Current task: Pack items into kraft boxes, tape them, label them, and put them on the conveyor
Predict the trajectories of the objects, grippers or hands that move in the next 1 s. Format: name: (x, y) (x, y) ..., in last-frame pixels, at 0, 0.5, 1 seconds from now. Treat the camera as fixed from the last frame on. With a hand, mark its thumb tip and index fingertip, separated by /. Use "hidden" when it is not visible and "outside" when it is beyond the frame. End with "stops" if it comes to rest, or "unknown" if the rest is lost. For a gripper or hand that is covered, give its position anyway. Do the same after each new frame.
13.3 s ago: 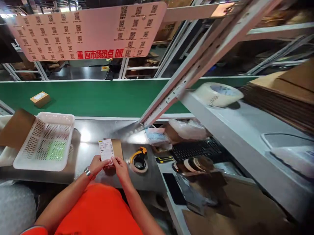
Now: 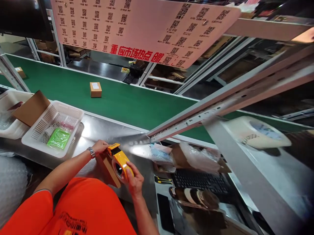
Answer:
left hand: (115, 145)/(108, 151) (100, 140)/(97, 145) unknown
right hand: (127, 167)/(125, 163) (121, 173)/(122, 165) (121, 171)/(122, 164)

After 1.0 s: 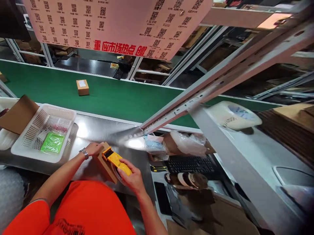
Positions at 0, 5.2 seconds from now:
yellow tape dispenser: (117, 163) (139, 163)
green plastic packet: (53, 143) (105, 155)
right hand: (117, 168)/(117, 161) (111, 171)/(109, 169)

